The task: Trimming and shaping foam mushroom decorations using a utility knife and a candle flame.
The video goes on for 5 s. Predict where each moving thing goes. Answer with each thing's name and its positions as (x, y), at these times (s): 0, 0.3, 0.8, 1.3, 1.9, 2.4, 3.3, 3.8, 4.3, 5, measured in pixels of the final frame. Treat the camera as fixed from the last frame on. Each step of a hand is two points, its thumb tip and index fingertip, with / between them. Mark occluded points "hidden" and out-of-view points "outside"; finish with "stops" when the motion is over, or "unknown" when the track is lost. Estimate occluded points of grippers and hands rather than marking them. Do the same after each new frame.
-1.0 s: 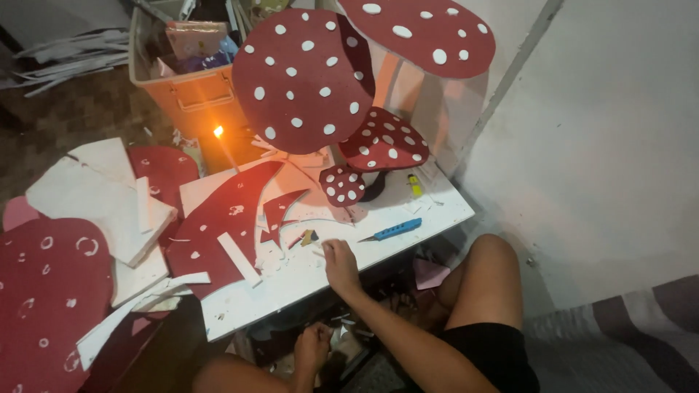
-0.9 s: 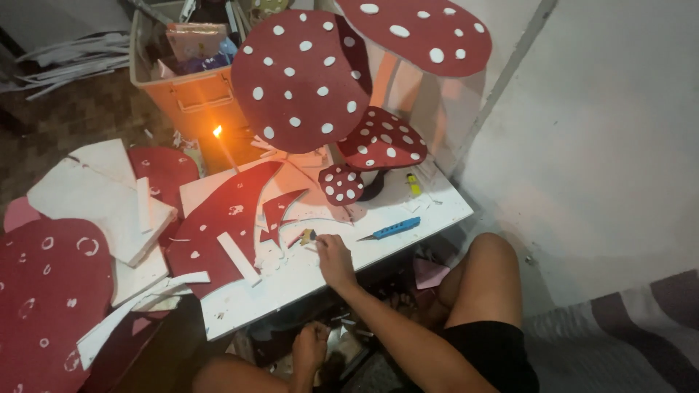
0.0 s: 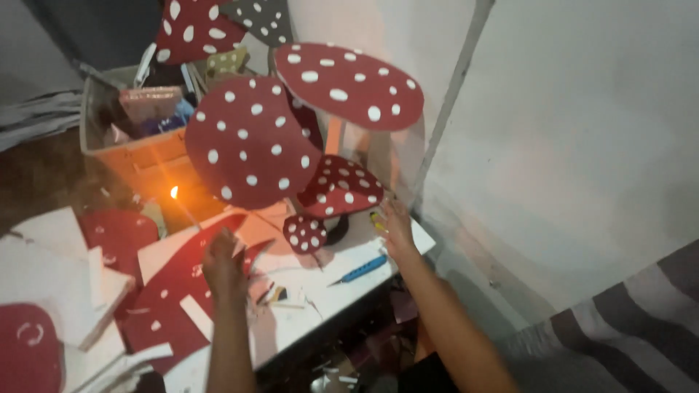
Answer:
red white-spotted foam mushroom cluster: (306, 153) (307, 153) (296, 162) (295, 156) (295, 156) (295, 156) (291, 151) (297, 149) stops
left hand: (227, 230)/(227, 233) (220, 180)/(220, 181) (223, 212)/(221, 210) (203, 193)/(209, 196) (190, 226)/(199, 234) (213, 248)/(215, 252) (273, 245)/(271, 242) (274, 242)/(275, 239) (244, 263)/(242, 266) (265, 203)/(254, 185)
right hand: (385, 199)/(390, 199) (362, 192)/(358, 202) (361, 187)/(357, 191) (350, 199)/(346, 202) (401, 209)/(387, 219) (382, 201)/(379, 210) (366, 204)/(364, 207) (385, 218)/(382, 221) (372, 250)/(378, 231) (321, 207)/(328, 191)

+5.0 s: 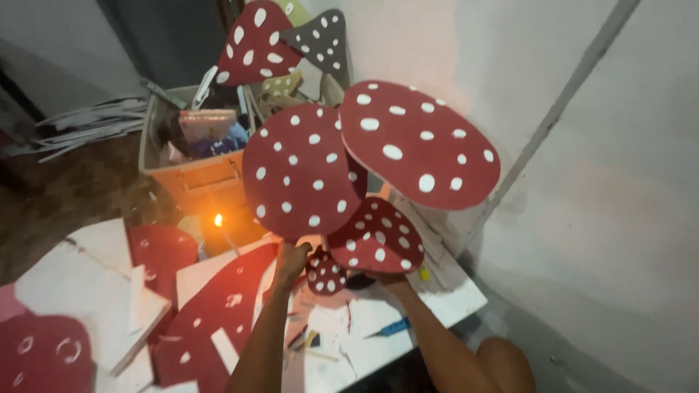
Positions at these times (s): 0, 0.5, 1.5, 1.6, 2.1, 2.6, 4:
left hand: (314, 241)/(303, 219) (316, 232)/(319, 234) (308, 234)/(310, 236) (296, 245)/(303, 254) (306, 315)/(268, 290) (281, 331)/(245, 321) (283, 247)/(280, 245)
right hand: (370, 246)/(378, 228) (379, 245)/(384, 230) (390, 276)/(389, 266) (391, 276)/(390, 266) (387, 288)/(394, 262) (498, 205)/(471, 207) (500, 170)/(484, 192)

